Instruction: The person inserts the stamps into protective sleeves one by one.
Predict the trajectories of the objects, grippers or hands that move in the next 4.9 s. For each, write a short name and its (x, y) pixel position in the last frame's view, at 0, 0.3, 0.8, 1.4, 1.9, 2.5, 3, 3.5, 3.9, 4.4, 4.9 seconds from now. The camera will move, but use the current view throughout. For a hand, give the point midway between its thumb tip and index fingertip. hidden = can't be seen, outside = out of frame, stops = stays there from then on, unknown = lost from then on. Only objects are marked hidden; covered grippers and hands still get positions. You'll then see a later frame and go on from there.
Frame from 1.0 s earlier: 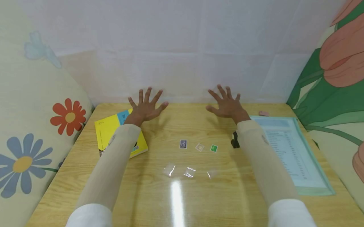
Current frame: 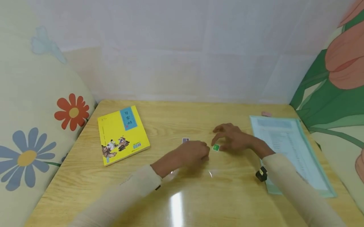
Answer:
green stamp: (216, 148) (216, 147) (214, 135) (215, 126) (209, 126) stops
clear plastic sleeve: (214, 173) (212, 165) (209, 152) (205, 136) (205, 133) stops
left hand: (193, 157) (200, 168) (203, 155) (195, 137) (193, 136) (194, 137) (193, 137) (194, 137) stops
right hand: (203, 145) (203, 146) (203, 133) (205, 124) (200, 123) stops

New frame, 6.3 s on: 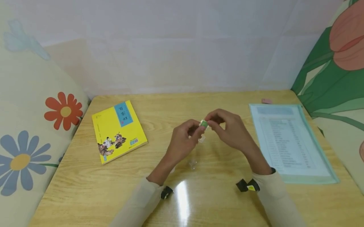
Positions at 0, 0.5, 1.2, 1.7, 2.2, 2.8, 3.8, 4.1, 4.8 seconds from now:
green stamp: (204, 124) (220, 143) hidden hidden hidden hidden (216, 142) stops
pale beige stamp: (201, 139) (201, 139) (201, 139) (201, 139) (199, 138) (201, 138) (199, 122) (201, 116) (200, 113)
clear plastic sleeve: (203, 125) (220, 143) hidden hidden hidden hidden (217, 142) stops
clear plastic sleeve: (192, 165) (192, 165) (192, 165) (192, 165) (193, 161) hidden (196, 129) (196, 125) (195, 119)
left hand: (191, 127) (184, 124) (185, 127) (179, 159) (179, 159) (188, 139) (186, 132) (184, 127) (184, 124)
right hand: (195, 122) (208, 135) (187, 135) (186, 138) (188, 137) (189, 137) (190, 120) (195, 113) (195, 112)

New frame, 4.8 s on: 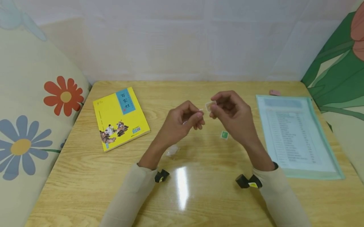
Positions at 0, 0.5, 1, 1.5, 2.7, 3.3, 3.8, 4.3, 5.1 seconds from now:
pale beige stamp: (211, 106) (209, 108) (208, 109) (207, 109) (208, 110) (207, 110) (205, 109) (205, 108) (205, 111)
right hand: (201, 104) (199, 105) (199, 106) (197, 107) (198, 107) (197, 107) (197, 106) (197, 107) (197, 110)

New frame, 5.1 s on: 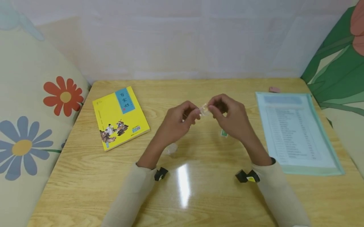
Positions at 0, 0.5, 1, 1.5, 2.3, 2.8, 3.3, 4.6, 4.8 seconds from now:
pale beige stamp: (204, 110) (205, 129) hidden hidden (206, 129) stops
dark purple stamp: hidden (186, 124) (186, 124) (187, 125) (196, 111) (200, 99) (196, 103) stops
clear plastic sleeve: (202, 110) (205, 130) hidden hidden (206, 129) stops
clear plastic sleeve: (171, 149) (171, 149) hidden hidden hidden (183, 109) (186, 110) stops
left hand: (187, 113) (163, 146) (160, 143) (169, 131) (170, 117) (172, 107) (174, 111) stops
right hand: (196, 108) (193, 123) (174, 125) (175, 124) (179, 112) (186, 100) stops

